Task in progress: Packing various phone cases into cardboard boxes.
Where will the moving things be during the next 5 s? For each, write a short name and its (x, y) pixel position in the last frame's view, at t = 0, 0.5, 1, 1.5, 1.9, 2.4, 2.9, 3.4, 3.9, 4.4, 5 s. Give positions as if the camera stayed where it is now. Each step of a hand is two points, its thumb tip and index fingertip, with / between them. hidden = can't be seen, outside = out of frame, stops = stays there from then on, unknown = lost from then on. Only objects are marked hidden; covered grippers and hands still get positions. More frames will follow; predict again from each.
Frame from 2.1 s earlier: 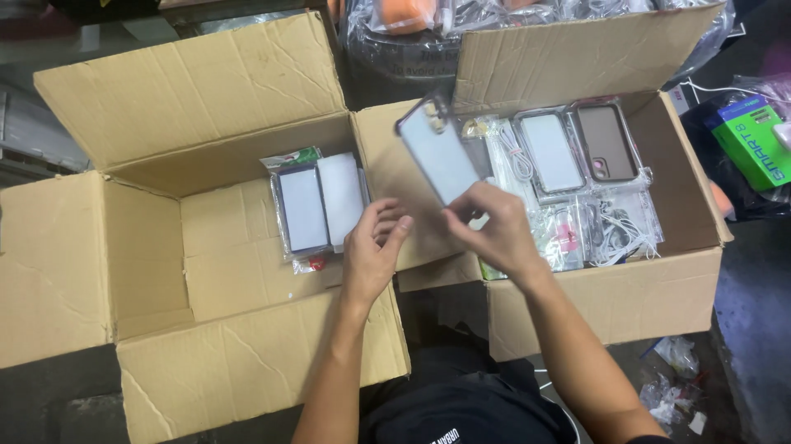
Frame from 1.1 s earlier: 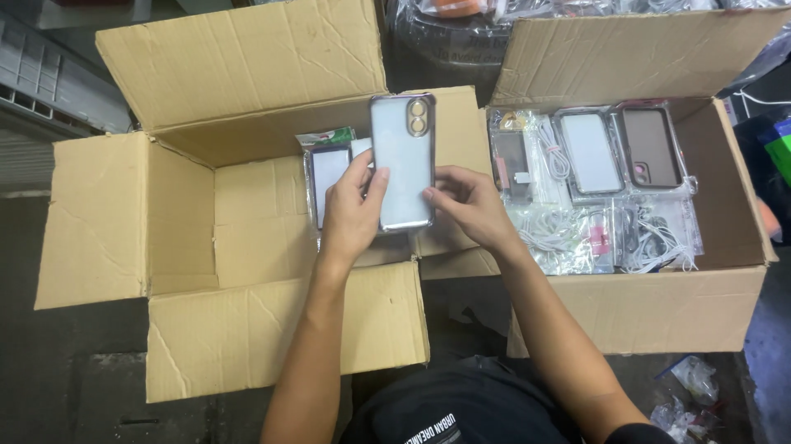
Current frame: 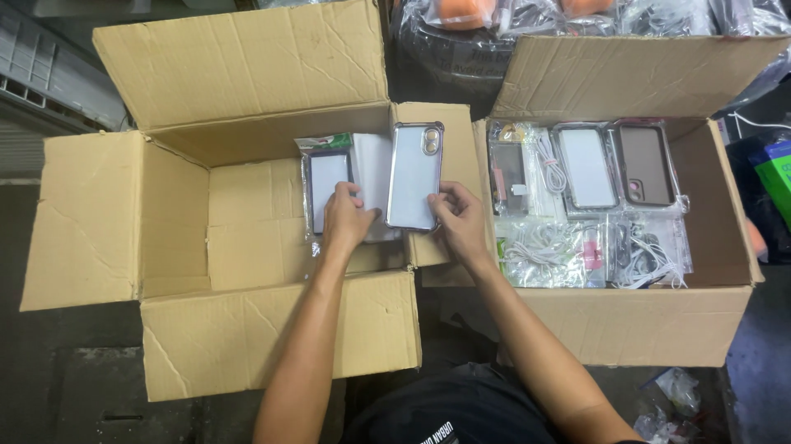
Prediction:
clear phone case with purple rim: (415, 175) (414, 174) (405, 166) (396, 163) (393, 163) (398, 168) (393, 173) (361, 213) (359, 211) (316, 155) (330, 186)
white foam insert: (373, 180) (331, 151) (318, 134) (307, 147) (341, 159) (361, 171) (362, 178) (338, 218) (342, 215) (307, 157) (327, 187)
left hand: (378, 212)/(356, 191) (341, 188)/(321, 169) (358, 196)/(341, 163) (359, 203)/(348, 174) (356, 204)/(347, 177) (359, 212)/(358, 195) (369, 226)/(356, 197) (338, 199)/(333, 179) (339, 180)/(331, 159) (306, 176)/(299, 157) (322, 199)/(317, 195)
right hand: (432, 197)/(432, 188) (430, 196)/(428, 189) (417, 191)/(417, 182) (402, 193)/(402, 178) (402, 199)/(402, 185) (405, 205)/(407, 188) (397, 215)/(401, 192) (387, 243)/(388, 217) (386, 241)/(389, 215) (362, 223)/(360, 203) (370, 214)/(366, 206)

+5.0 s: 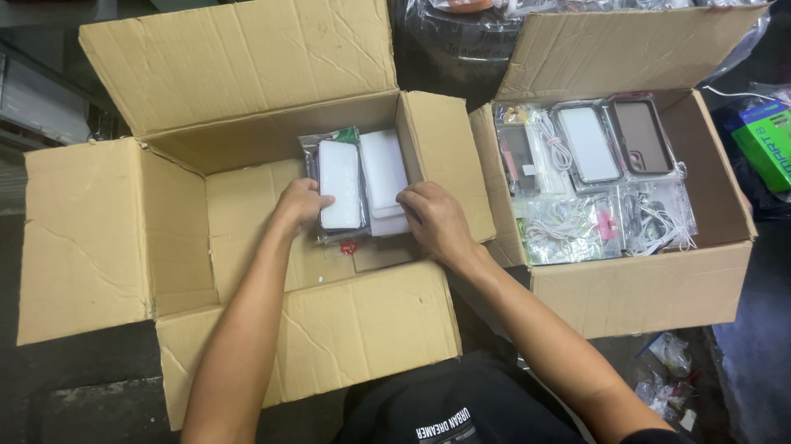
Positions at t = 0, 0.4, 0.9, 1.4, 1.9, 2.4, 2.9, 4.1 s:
clear plastic bag with yellow label: (518, 154) (518, 154) (518, 154) (518, 154) (524, 133) (527, 136) (529, 93) (468, 174)
left hand: (333, 199)/(327, 195) (344, 203)/(325, 194) (371, 169)/(365, 161) (488, 174)/(487, 168) (491, 180)/(491, 174) (495, 183)/(496, 176) (493, 183)/(492, 168) (429, 188)/(421, 165)
right hand: (405, 206)/(401, 198) (410, 204)/(406, 195) (476, 164)/(473, 151) (519, 167)/(524, 167) (515, 161)/(515, 159) (520, 156)/(525, 162) (535, 133)/(539, 135) (453, 222)/(451, 150)

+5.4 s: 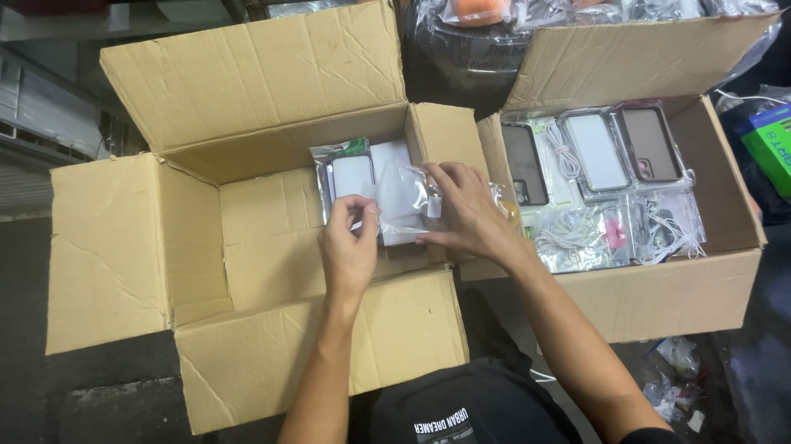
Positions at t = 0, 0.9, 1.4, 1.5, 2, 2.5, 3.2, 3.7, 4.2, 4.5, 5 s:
left hand: (372, 207)/(369, 203) (358, 211)/(355, 207) (401, 213)/(385, 202) (397, 211)/(383, 200) (382, 211)/(384, 211) (380, 214)/(379, 200) (374, 204)/(378, 205) (369, 192)/(377, 197) (387, 213)/(365, 198) (385, 208)/(377, 199) (397, 217)/(401, 203)
right hand: (423, 242)/(426, 162) (422, 234)/(422, 177) (419, 223)/(426, 164) (423, 224)/(424, 167) (433, 229)/(424, 168) (439, 232)/(432, 169) (425, 247)/(421, 174) (441, 236)/(414, 180) (432, 225)/(436, 160) (429, 228)/(435, 161) (419, 228)/(417, 158)

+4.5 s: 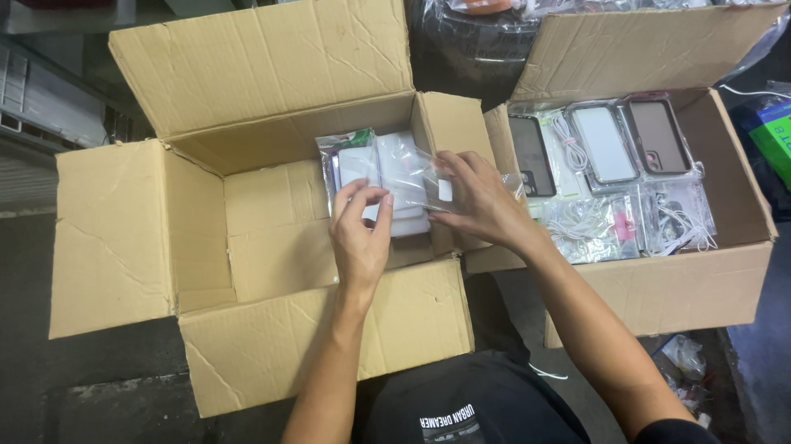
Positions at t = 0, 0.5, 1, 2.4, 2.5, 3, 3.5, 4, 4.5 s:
clear phone case with purple rim: (361, 183) (361, 183) (361, 183) (361, 183) (361, 183) (364, 193) (351, 187) (311, 181) (321, 251)
white foam insert: (361, 183) (361, 183) (361, 183) (361, 183) (361, 183) (364, 193) (351, 187) (311, 181) (321, 251)
left hand: (390, 200)/(382, 192) (402, 209)/(406, 195) (399, 213)/(396, 198) (343, 195)/(336, 194) (348, 205)/(336, 203) (359, 210)/(342, 206) (334, 191)/(321, 186) (306, 198)/(277, 174) (317, 213)/(296, 190)
right hand: (434, 221)/(440, 154) (423, 222)/(422, 150) (432, 214)/(423, 148) (428, 221)/(432, 156) (428, 221)/(430, 157) (430, 222)/(431, 161) (432, 223)/(439, 163) (435, 227)/(439, 164) (444, 216)/(434, 158)

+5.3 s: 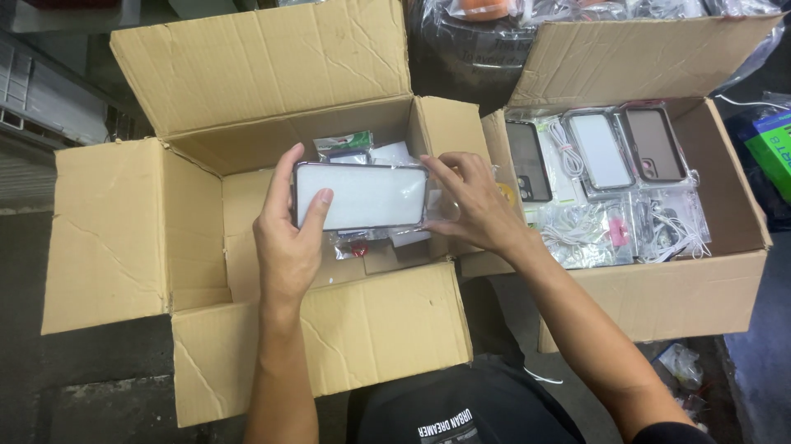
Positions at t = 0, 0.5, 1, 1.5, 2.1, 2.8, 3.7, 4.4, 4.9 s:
clear phone case with purple rim: (360, 196) (373, 195) (397, 198) (423, 179) (423, 179) (421, 187) (403, 232) (411, 254) (405, 261)
white foam insert: (360, 196) (373, 195) (397, 198) (423, 179) (423, 179) (421, 187) (403, 232) (411, 254) (405, 261)
clear plastic bag with yellow label: (440, 195) (432, 201) (428, 201) (432, 182) (431, 183) (425, 192) (405, 241) (414, 270) (409, 277)
left hand: (328, 190)/(300, 147) (336, 183)/(314, 141) (376, 193)/(357, 150) (395, 204)/(374, 179) (402, 200)/(364, 169) (375, 163)/(371, 138) (379, 174)/(382, 162) (372, 197)/(386, 191) (357, 207)/(372, 197)
right hand: (430, 227)/(423, 155) (417, 235)/(417, 162) (410, 233)/(408, 162) (418, 214)/(437, 141) (405, 208)/(437, 136) (420, 166)/(431, 141) (414, 162)/(407, 156) (430, 188)/(414, 181) (410, 189)/(403, 184)

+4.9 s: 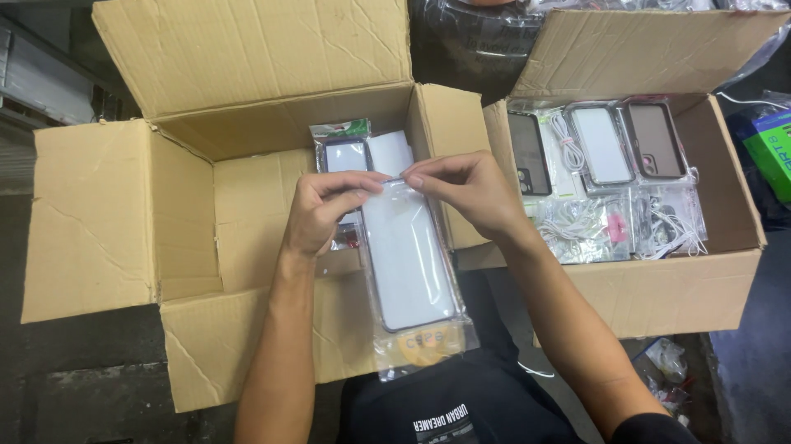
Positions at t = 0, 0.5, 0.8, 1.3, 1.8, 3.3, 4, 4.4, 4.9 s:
clear phone case with purple rim: (409, 255) (408, 238) (409, 230) (408, 229) (411, 226) (410, 214) (379, 141) (364, 160) (350, 178)
white foam insert: (409, 255) (408, 238) (409, 230) (408, 229) (411, 226) (410, 214) (379, 141) (364, 160) (350, 178)
clear plastic bag with yellow label: (413, 271) (410, 248) (412, 240) (410, 240) (412, 237) (405, 221) (370, 132) (362, 149) (350, 171)
left hand: (361, 199)/(376, 189) (379, 187)/(384, 175) (401, 186)/(392, 157) (417, 204)/(383, 144) (417, 198)/(388, 153) (404, 201)/(394, 170) (375, 183)/(343, 158) (371, 199)/(341, 147) (342, 208)/(332, 182)
right hand: (416, 182)/(409, 177) (420, 187)/(416, 175) (425, 183)/(422, 174) (429, 181)/(426, 172) (431, 178)/(430, 169) (433, 185)/(429, 155) (420, 183)/(425, 156) (393, 199)/(398, 185) (399, 185)/(399, 183)

